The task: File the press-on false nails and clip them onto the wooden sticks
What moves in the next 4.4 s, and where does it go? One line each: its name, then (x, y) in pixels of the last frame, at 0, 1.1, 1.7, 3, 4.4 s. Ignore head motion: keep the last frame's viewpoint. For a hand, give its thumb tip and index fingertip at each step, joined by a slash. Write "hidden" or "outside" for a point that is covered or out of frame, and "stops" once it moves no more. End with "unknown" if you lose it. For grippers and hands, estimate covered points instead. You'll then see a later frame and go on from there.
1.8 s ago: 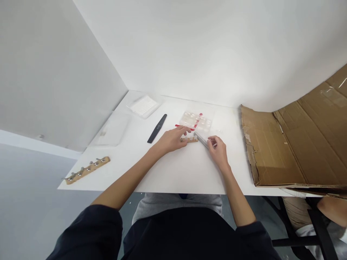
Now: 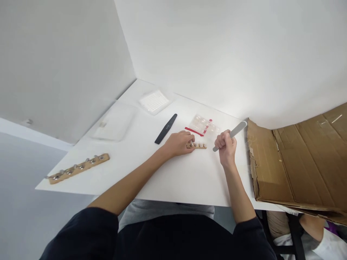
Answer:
grey nail buffer: (230, 136) (208, 136) (211, 136) (211, 136) (241, 139)
left hand: (193, 147)/(192, 144) (194, 148)/(193, 148) (195, 148)/(192, 147) (195, 148)/(193, 147) (209, 123)/(210, 122)
right hand: (226, 132)/(225, 141) (200, 128)/(204, 143) (201, 129)/(205, 143) (204, 127)/(207, 142) (238, 132)/(237, 144)

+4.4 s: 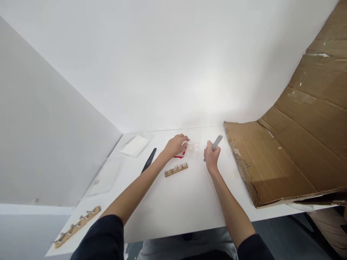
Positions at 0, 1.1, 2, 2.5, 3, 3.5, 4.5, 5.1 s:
grey nail buffer: (214, 146) (214, 145) (212, 144) (205, 149) (202, 150) (203, 149) (196, 129) (186, 128)
black nail file: (149, 161) (149, 161) (149, 161) (149, 161) (149, 161) (149, 161) (149, 122) (166, 124)
small translucent false nail: hidden hidden hidden (198, 145) (195, 146) (190, 142) (175, 129) (170, 125)
left hand: (186, 142)/(188, 141) (188, 143)/(189, 145) (190, 139)/(190, 141) (195, 144)/(195, 145) (193, 145)/(194, 147) (174, 152)/(173, 147) (152, 132)/(155, 128) (165, 135)/(171, 128)
right hand: (208, 140)/(213, 152) (208, 140)/(212, 151) (205, 140)/(210, 151) (196, 142)/(198, 149) (196, 144)/(197, 150) (195, 147)/(199, 150) (174, 126)/(176, 128) (169, 126)/(171, 129)

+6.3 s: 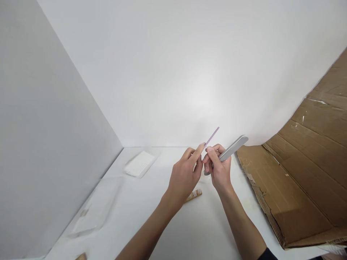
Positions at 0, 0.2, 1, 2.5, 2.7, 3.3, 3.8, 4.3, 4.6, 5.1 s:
black nail file: (207, 144) (208, 143) (207, 146) (206, 145) (205, 145) (207, 147) (208, 146) (206, 146) (204, 148) (196, 141)

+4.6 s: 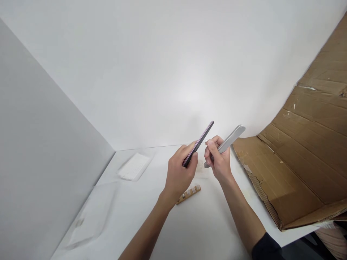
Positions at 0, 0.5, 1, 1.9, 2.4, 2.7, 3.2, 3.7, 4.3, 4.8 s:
grey nail buffer: (224, 146) (222, 147) (221, 149) (217, 149) (218, 146) (217, 146) (220, 146) (227, 143) (229, 171) (233, 200)
black nail file: (198, 144) (189, 138) (190, 138) (190, 137) (192, 139) (196, 140) (195, 138) (169, 157) (156, 186) (152, 189)
small translucent false nail: (206, 142) (203, 146) (199, 148) (197, 151) (199, 148) (199, 146) (201, 144) (206, 141) (215, 176) (221, 197)
left hand: (195, 153)/(202, 145) (192, 149)/(197, 146) (193, 149)/(197, 149) (193, 149)/(195, 147) (195, 146)/(195, 152) (190, 144)/(196, 155) (189, 144)/(194, 154) (171, 164)/(169, 157) (163, 186)/(161, 179) (222, 196)/(220, 196)
right hand: (208, 139)/(208, 148) (205, 144)/(206, 151) (202, 147)/(201, 150) (199, 149)/(199, 152) (199, 145)/(203, 153) (199, 144)/(203, 153) (200, 143)/(205, 152) (207, 140)/(211, 147) (216, 170)/(216, 172) (222, 197)/(223, 201)

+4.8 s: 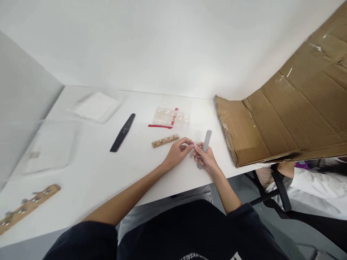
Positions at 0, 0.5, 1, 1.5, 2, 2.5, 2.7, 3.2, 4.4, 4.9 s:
grey nail buffer: (204, 149) (197, 130) (193, 122) (180, 70) (167, 78) stops
small translucent false nail: (194, 146) (186, 140) (179, 122) (149, 65) (150, 66) (151, 65) (156, 71) (156, 73) (157, 76) (154, 73)
left hand: (195, 145)/(194, 146) (187, 138)/(186, 142) (182, 120)/(178, 129) (151, 64)/(152, 79) (147, 58)/(152, 75) (149, 59)/(154, 75) (154, 63)/(158, 77) (160, 66)/(162, 81) (158, 66)/(159, 83) (156, 65)/(156, 82)
right hand: (194, 145)/(195, 149) (200, 122)/(190, 130) (196, 112)/(192, 125) (180, 65)/(170, 82) (165, 75)/(162, 86) (168, 70)/(161, 78) (166, 74)/(164, 77) (162, 77)/(166, 81) (166, 69)/(175, 102) (162, 73)/(172, 103)

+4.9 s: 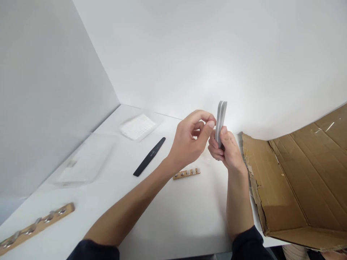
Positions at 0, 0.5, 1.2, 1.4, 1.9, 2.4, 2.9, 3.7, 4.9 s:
small translucent false nail: (215, 125) (215, 124) (211, 119) (215, 124) (215, 125) (215, 126) (213, 125) (211, 117) (215, 123)
left hand: (223, 122)/(212, 130) (224, 124)/(213, 130) (221, 122)/(209, 126) (222, 123)/(213, 130) (221, 123)/(213, 130) (221, 124)/(212, 131) (218, 124)/(210, 130) (215, 115)/(208, 125) (225, 126)/(212, 129)
right hand: (222, 125)/(217, 147) (220, 126)/(216, 148) (216, 129)/(213, 151) (221, 128)/(213, 150) (221, 127)/(213, 150) (222, 127)/(214, 149) (218, 129)/(213, 152) (224, 126)/(216, 150) (221, 127)/(215, 149)

